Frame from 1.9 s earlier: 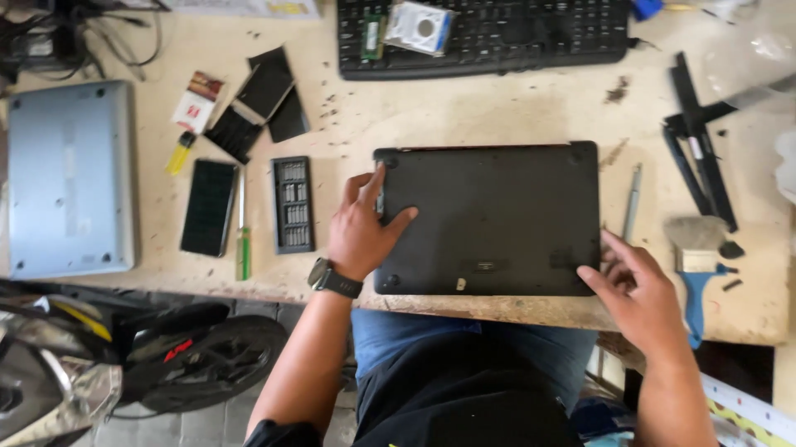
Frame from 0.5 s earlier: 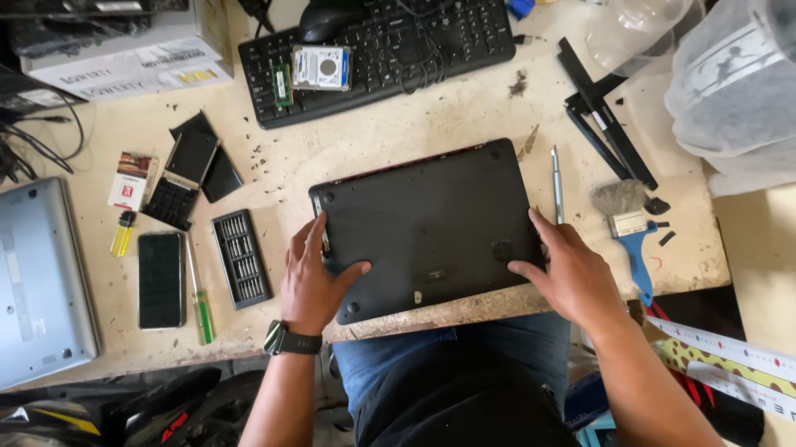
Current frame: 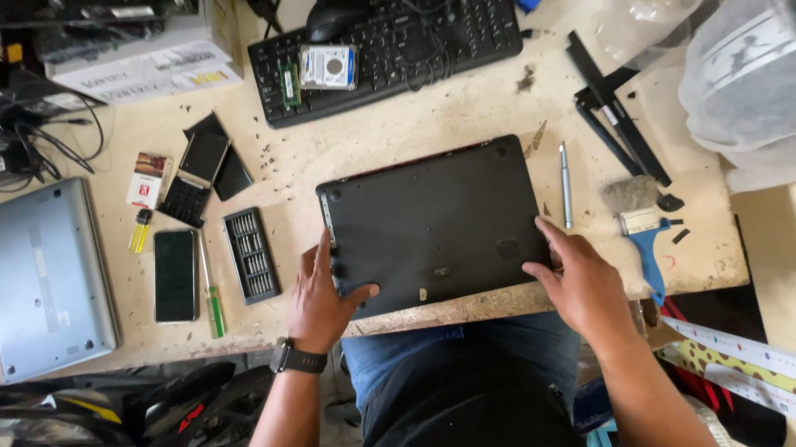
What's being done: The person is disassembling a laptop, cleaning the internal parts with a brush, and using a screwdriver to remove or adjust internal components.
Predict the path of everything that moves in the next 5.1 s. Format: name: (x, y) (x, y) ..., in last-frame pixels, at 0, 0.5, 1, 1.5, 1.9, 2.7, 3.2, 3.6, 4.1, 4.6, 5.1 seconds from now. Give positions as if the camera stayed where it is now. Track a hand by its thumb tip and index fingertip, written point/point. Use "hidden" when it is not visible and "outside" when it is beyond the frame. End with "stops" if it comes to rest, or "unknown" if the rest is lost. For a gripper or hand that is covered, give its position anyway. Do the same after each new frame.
left hand: (377, 289)/(324, 230) (375, 303)/(323, 244) (366, 305)/(327, 261) (381, 322)/(326, 270) (374, 308)/(315, 255) (372, 290)/(321, 248) (367, 273)/(325, 222) (370, 272)/(328, 204) (431, 249)/(401, 176) (438, 250)/(411, 175) (432, 281)/(417, 212)
right hand: (528, 264)/(540, 215) (532, 273)/(540, 226) (526, 274)/(538, 225) (509, 299)/(534, 238) (520, 289)/(541, 234) (519, 255)/(543, 208) (522, 237)/(529, 189) (508, 227)/(502, 142) (498, 230)/(470, 164) (480, 237)/(459, 166) (483, 266)/(474, 199)

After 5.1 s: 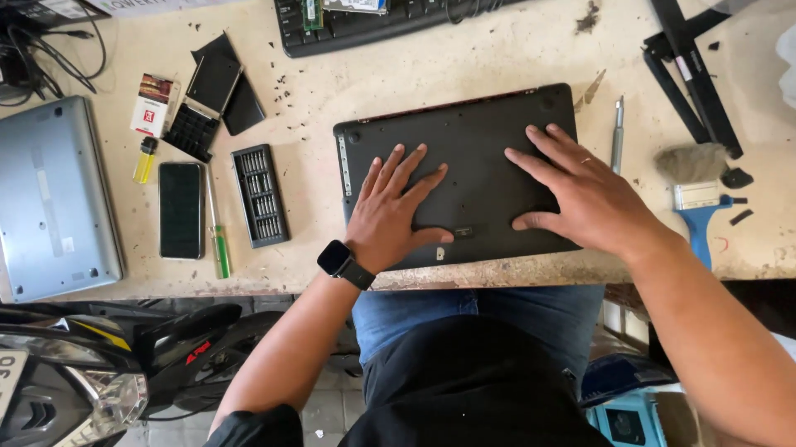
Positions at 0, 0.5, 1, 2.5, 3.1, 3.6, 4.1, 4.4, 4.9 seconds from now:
silver precision screwdriver: (617, 140) (617, 140) (616, 140) (682, 185) (666, 176) (689, 206) (538, 75) (415, 68) (398, 85)
left hand: (455, 244)/(446, 168) (449, 237)/(425, 173) (465, 223)/(426, 170) (361, 167)/(350, 134) (253, 87)/(254, 73) (266, 98)/(265, 88) (249, 97)/(267, 96) (263, 90)/(267, 86) (302, 83)/(301, 58)
right hand: (514, 233)/(512, 158) (524, 218)/(535, 175) (613, 151)/(627, 118) (662, 181)/(658, 178) (641, 175)/(643, 165) (675, 170)/(658, 189) (490, 73)/(491, 58) (370, 51)/(365, 49) (360, 65)/(347, 57)

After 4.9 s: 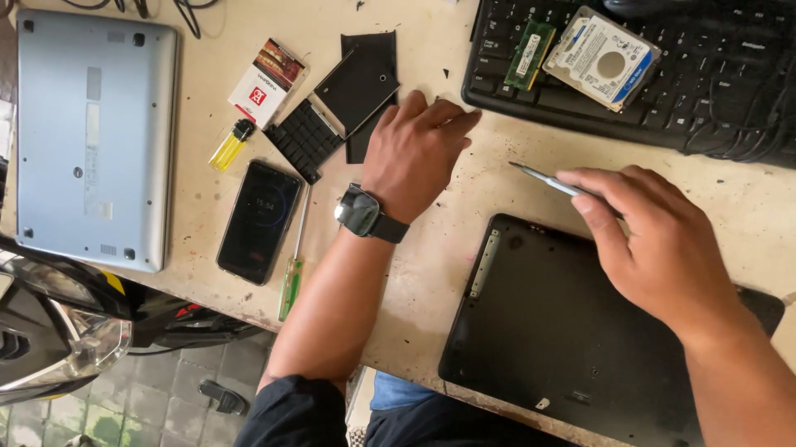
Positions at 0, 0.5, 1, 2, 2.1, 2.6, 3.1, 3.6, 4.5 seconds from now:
silver precision screwdriver: (570, 190) (637, 236) (632, 284) (612, 310) (612, 309) (625, 296) (619, 278) (617, 276) (581, 255)
tiny black screw: hidden hidden hidden (560, 275) (560, 272) (568, 259) (561, 241) (558, 237) (520, 236)
left hand: (461, 141)/(477, 115) (440, 128)/(451, 140) (519, 175)/(535, 165) (552, 284)/(564, 265) (549, 281)/(561, 266) (561, 264)/(564, 251) (554, 255)/(559, 239) (551, 247)/(553, 229) (474, 187)/(504, 181)
right hand: (582, 202)/(565, 177) (661, 249)/(643, 220) (654, 305)/(642, 270) (644, 342)/(629, 305) (642, 337)/(630, 305) (648, 311)/(646, 298) (654, 299)/(649, 278) (644, 294)/(643, 277) (606, 262)/(587, 252)

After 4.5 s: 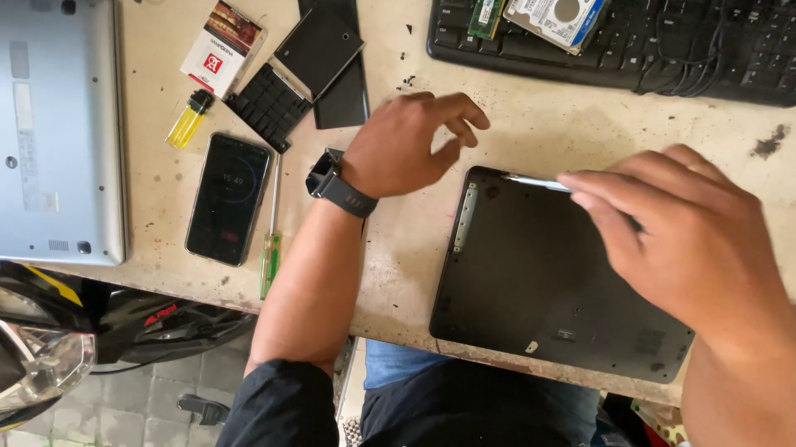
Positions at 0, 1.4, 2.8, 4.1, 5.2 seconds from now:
silver precision screwdriver: (562, 186) hidden hidden hidden (526, 174)
left hand: (452, 138)/(481, 126) (506, 188)/(501, 166) (437, 136)/(480, 114) (358, 73)/(381, 67) (390, 85)/(398, 96)
right hand: (587, 189)/(568, 182) (543, 200)/(530, 185) (528, 173)/(518, 174) (536, 186)/(517, 194) (531, 179)/(522, 187)

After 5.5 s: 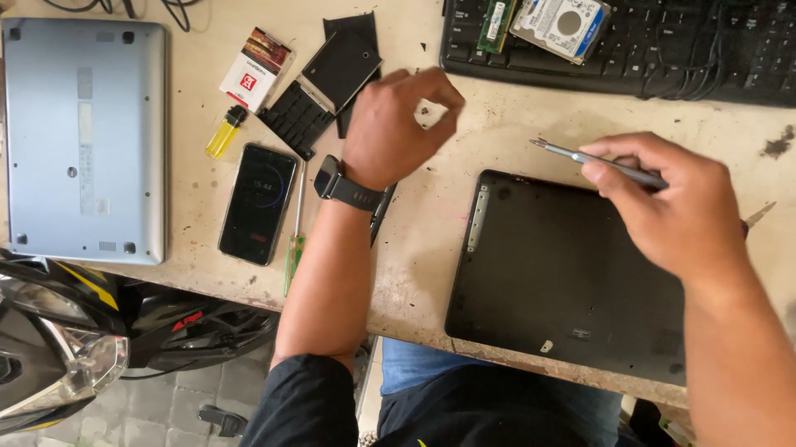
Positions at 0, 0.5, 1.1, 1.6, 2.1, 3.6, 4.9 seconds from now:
silver precision screwdriver: (597, 163) (581, 204) (581, 201) (577, 206) (724, 210) outside hidden
tiny black screw: hidden (523, 172) (519, 169) (521, 176) (675, 167) (767, 242) hidden
left hand: (447, 107)/(456, 107) (519, 177)/(516, 138) (519, 176)/(513, 141) (515, 177)/(518, 150) (556, 217)/(562, 175) (607, 385)/(651, 348) (770, 372)/(757, 275)
right hand: (589, 168)/(588, 154) (574, 210)/(575, 194) (574, 207)/(576, 192) (568, 212)/(568, 193) (730, 224)/(737, 210) outside outside/(771, 183)

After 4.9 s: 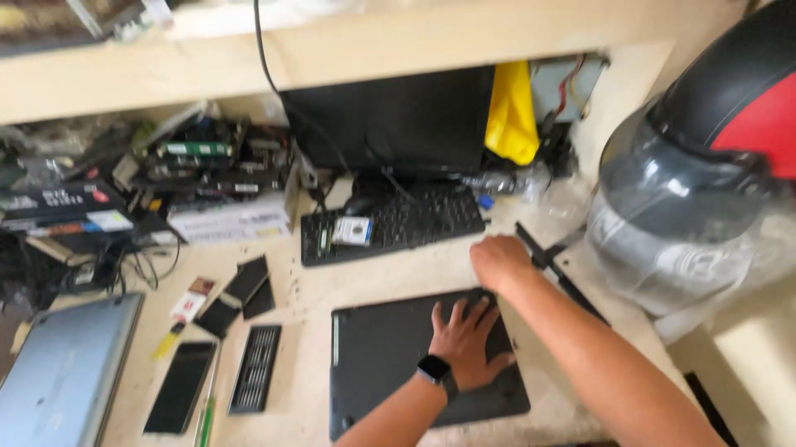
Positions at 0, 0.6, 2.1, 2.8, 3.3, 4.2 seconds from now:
right hand: (489, 261)/(484, 264) (498, 269)/(492, 276) (502, 282)/(492, 279) (501, 277)/(487, 276) stops

